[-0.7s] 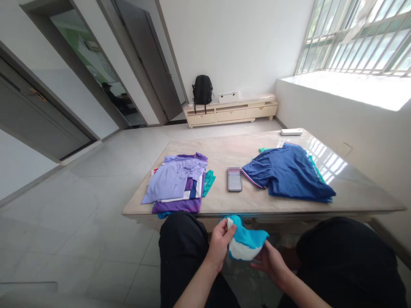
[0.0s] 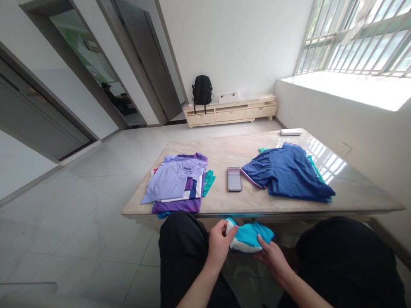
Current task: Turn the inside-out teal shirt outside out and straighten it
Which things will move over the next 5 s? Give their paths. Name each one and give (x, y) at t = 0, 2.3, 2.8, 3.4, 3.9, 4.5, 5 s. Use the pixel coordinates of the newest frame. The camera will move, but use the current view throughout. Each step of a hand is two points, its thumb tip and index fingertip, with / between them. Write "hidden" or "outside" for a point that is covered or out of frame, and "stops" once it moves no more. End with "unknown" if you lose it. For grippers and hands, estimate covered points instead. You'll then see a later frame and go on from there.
teal shirt: (250, 236) (260, 243) (283, 242) (265, 251) (276, 252) (252, 251) (260, 237)
left hand: (238, 226)/(232, 233) (234, 223)/(231, 224) (245, 233)/(242, 233) (247, 235)/(248, 230) (259, 249)/(258, 242) (255, 252)/(253, 241) (200, 221)/(199, 220)
right hand: (257, 234)/(254, 238) (267, 226)/(264, 229) (294, 229)/(283, 221) (269, 238)/(266, 237) (252, 258)/(248, 257) unknown

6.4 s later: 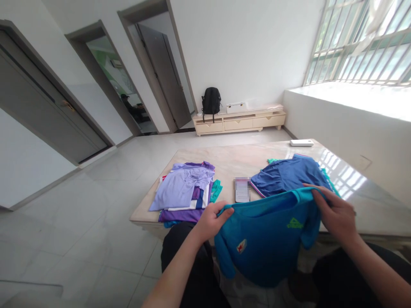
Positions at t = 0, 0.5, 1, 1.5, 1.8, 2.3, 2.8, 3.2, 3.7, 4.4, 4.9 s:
teal shirt: (270, 235) (266, 227) (266, 224) (265, 225) (262, 223) (252, 235) (253, 237) (252, 243) (254, 244) (262, 234) (269, 240)
left hand: (233, 209)/(229, 220) (236, 203)/(231, 215) (240, 205)/(237, 214) (240, 207)/(238, 213) (243, 208)/(237, 217) (254, 213)/(251, 216) (257, 222)/(260, 220) (255, 224)/(260, 220) (257, 227)/(259, 229) (250, 213)/(252, 213) (262, 220)/(262, 219)
right hand: (311, 193)/(305, 187) (277, 203)/(271, 197) (275, 200)/(276, 201) (276, 203)/(277, 203) (277, 205)/(281, 211) (251, 213)/(252, 220) (257, 218)/(254, 227) (255, 222)/(250, 229) (267, 232)/(262, 209) (270, 220)/(269, 221) (266, 227)/(268, 231)

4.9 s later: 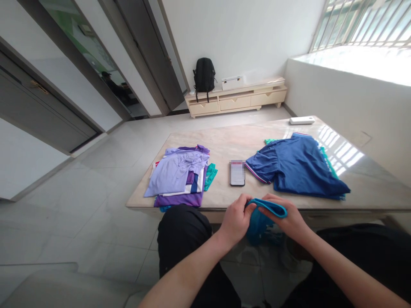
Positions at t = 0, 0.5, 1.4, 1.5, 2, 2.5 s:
teal shirt: (262, 222) (266, 218) (293, 203) (295, 203) (300, 203) (300, 202)
left hand: (256, 204)/(255, 202) (252, 219)/(251, 218) (245, 207)/(248, 208) (249, 210)/(252, 206) (255, 220)/(254, 213) (247, 210)/(249, 210)
right hand: (260, 210)/(261, 214) (277, 199)/(278, 198) (324, 176)/(322, 172) (330, 173)/(326, 170) (337, 172)/(335, 169) (336, 172)/(335, 168)

